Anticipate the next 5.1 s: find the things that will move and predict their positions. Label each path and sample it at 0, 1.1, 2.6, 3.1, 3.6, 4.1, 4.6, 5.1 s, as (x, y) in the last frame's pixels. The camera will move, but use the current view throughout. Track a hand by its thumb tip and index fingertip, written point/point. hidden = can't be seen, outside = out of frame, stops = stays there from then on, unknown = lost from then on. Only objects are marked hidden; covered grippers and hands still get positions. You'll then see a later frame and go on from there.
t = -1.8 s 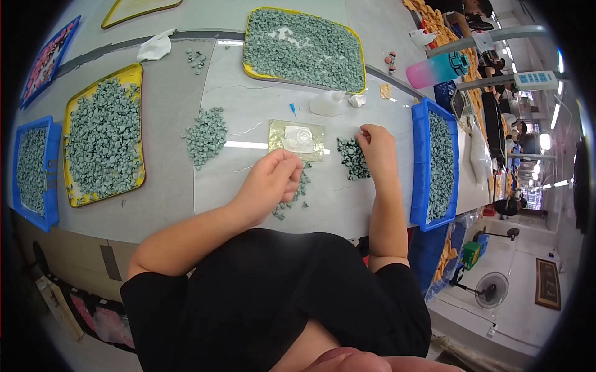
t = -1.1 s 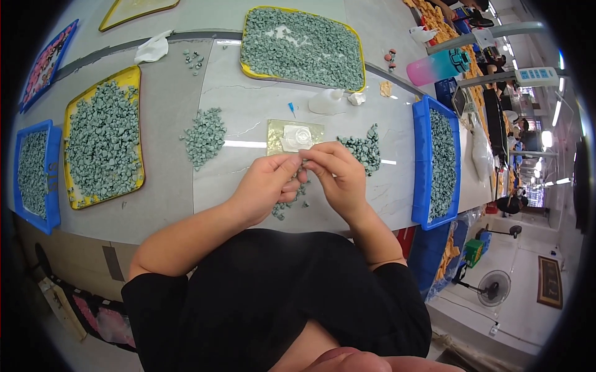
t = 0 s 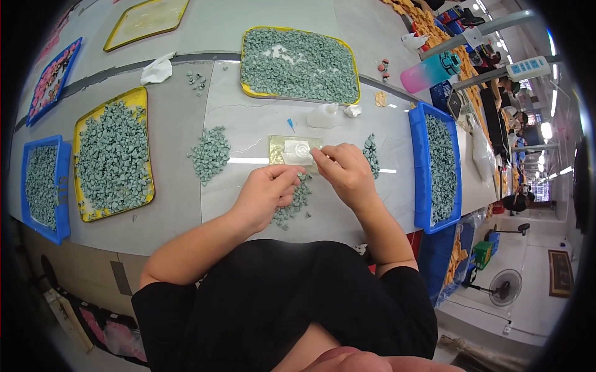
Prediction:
small green plastic cap: (312, 152) (313, 152) hidden (284, 189) (289, 179) (313, 175) hidden hidden
left hand: (296, 169)/(305, 174) (288, 158)/(297, 159) (277, 163)/(272, 188) (277, 173)/(267, 196) (276, 165)/(279, 192) (302, 173)/(303, 189) (269, 148)/(274, 156) (271, 145)/(278, 146)
right hand: (325, 164)/(319, 151) (320, 155)/(315, 154) (288, 191)/(286, 182) (286, 201)/(287, 192) (294, 184)/(296, 177) (318, 179)/(320, 175) (315, 194)/(306, 180) (316, 215)/(310, 201)

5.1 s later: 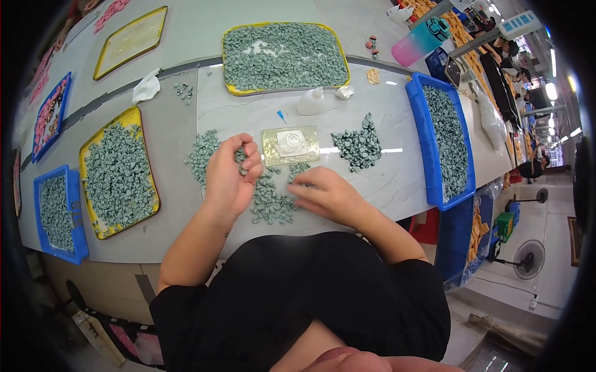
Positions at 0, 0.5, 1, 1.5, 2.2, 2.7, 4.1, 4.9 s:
small green plastic cap: hidden hidden hidden hidden (364, 158) (335, 164) hidden hidden
handful of green plastic parts: (240, 158) (221, 155) (252, 158) (308, 179) (301, 175) (292, 194) hidden hidden
pile of small green plastic parts: (276, 196) (283, 191) (290, 194) (299, 192) stops
left hand: (240, 138)/(248, 138) (223, 133)/(225, 128) (249, 137)/(255, 137) (312, 158)/(320, 156) (302, 153)/(310, 156) (305, 167)/(315, 165) (281, 161)/(291, 156) (262, 151)/(264, 154)
right hand: (300, 202)/(291, 188) (267, 224)/(256, 195) (317, 223)/(308, 180) (389, 163)/(390, 146) (371, 165)/(367, 157) (340, 162)/(339, 159) (306, 145)/(302, 137) (304, 154)/(293, 143)

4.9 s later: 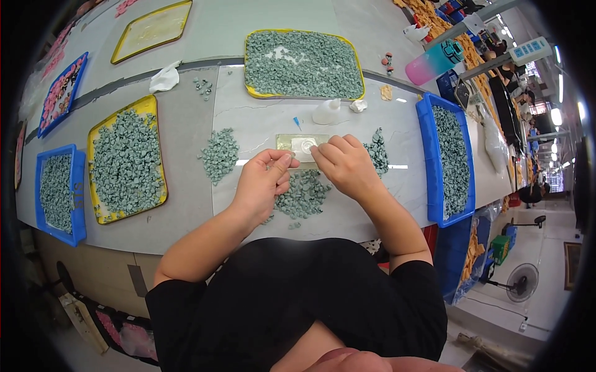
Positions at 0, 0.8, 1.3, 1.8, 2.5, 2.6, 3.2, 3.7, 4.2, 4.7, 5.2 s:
small green plastic cap: hidden (310, 153) (299, 167) (301, 170) hidden hidden hidden hidden hidden hidden hidden
small green plastic cap: hidden hidden hidden hidden hidden hidden (345, 146) (326, 164) (304, 185) hidden hidden
left hand: (287, 154)/(288, 157) (288, 158)/(291, 170) (289, 162)/(291, 174) (294, 170)/(293, 178) (305, 175)/(304, 183) (304, 174)/(303, 182) (314, 184)/(305, 188) (305, 182)/(311, 178) (297, 181)/(301, 190) (267, 147)/(276, 148) (243, 144)/(250, 143)
right hand: (325, 162)/(317, 150) (318, 155)/(315, 158) (307, 176)/(307, 168) (306, 178)/(305, 170) (347, 150)/(344, 141) (346, 151)/(343, 142) (356, 148)/(349, 139) (336, 169)/(333, 156) (315, 193)/(313, 184) (367, 162)/(366, 155) (298, 191)/(287, 181)

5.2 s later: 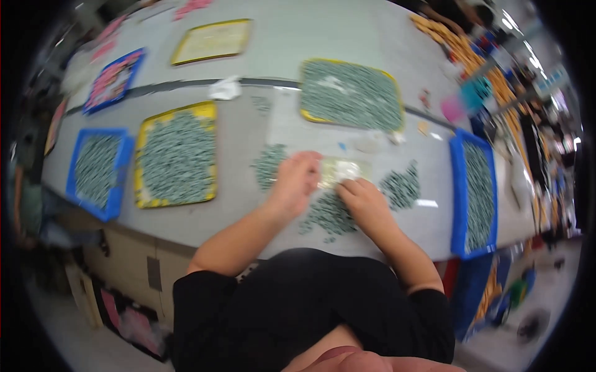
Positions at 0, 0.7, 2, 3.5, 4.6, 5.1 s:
left hand: (313, 157)/(318, 157) (291, 184)/(298, 187) (362, 193)/(364, 201) (368, 181)/(368, 181) (335, 174)/(339, 187) (339, 177)/(342, 184)
right hand: (348, 200)/(341, 191) (316, 220)/(313, 213) (372, 205)/(374, 197) (399, 192)/(398, 178) (381, 190)/(382, 181) (384, 190)/(384, 180)

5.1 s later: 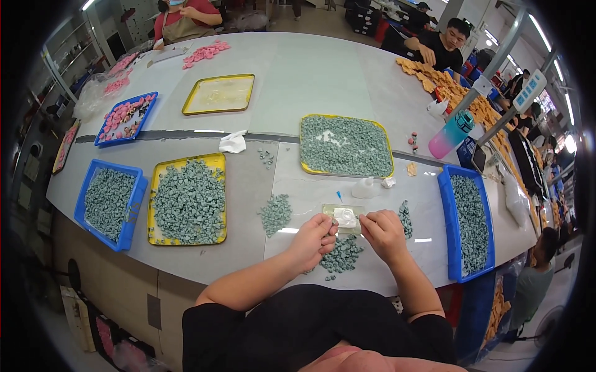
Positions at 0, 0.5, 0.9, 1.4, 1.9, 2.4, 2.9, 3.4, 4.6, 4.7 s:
small green plastic cap: hidden hidden hidden hidden hidden hidden (359, 216) (350, 215) (346, 224) (345, 225)
left hand: (330, 219)/(332, 224) (334, 219)/(335, 230) (341, 220)/(343, 226) (366, 230)/(365, 236) (361, 226)/(364, 236) (350, 221)/(350, 229) (340, 220)/(341, 228) stops
right hand: (366, 226)/(365, 218) (367, 228)/(366, 220) (377, 228)/(376, 220) (401, 241)/(404, 232) (400, 238)/(403, 229) (385, 224)/(385, 216) (366, 225)/(363, 217) (358, 225)/(354, 217) (350, 233)/(351, 224) (349, 234)/(350, 226)

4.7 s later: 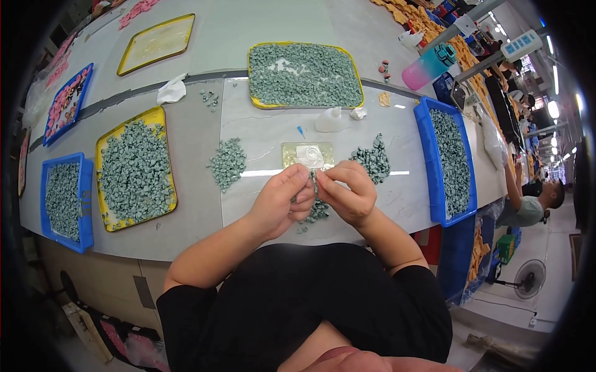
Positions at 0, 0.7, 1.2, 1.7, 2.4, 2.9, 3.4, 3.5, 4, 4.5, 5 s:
small green plastic cap: hidden hidden hidden (319, 178) (322, 162) (324, 151) (325, 150) (326, 150) (327, 148) (328, 158) (315, 170)
left hand: (303, 170)/(307, 182) (315, 180)/(313, 188) (316, 183)/(318, 183) (314, 176)/(319, 184) (313, 173)/(319, 182) (298, 167)/(307, 164) (284, 163)/(294, 164) (286, 164)/(295, 164) (295, 164)/(300, 161) (298, 164)/(300, 167) (299, 162)/(296, 184)
right hand: (320, 186)/(320, 176) (332, 184)/(330, 175) (363, 155)/(360, 151) (325, 183)/(326, 174) (330, 188)/(326, 175) (334, 163)/(328, 153) (329, 168)/(320, 156) (326, 168)/(317, 157) (334, 152)/(329, 149) (338, 157)/(333, 160) (322, 179)/(323, 170)

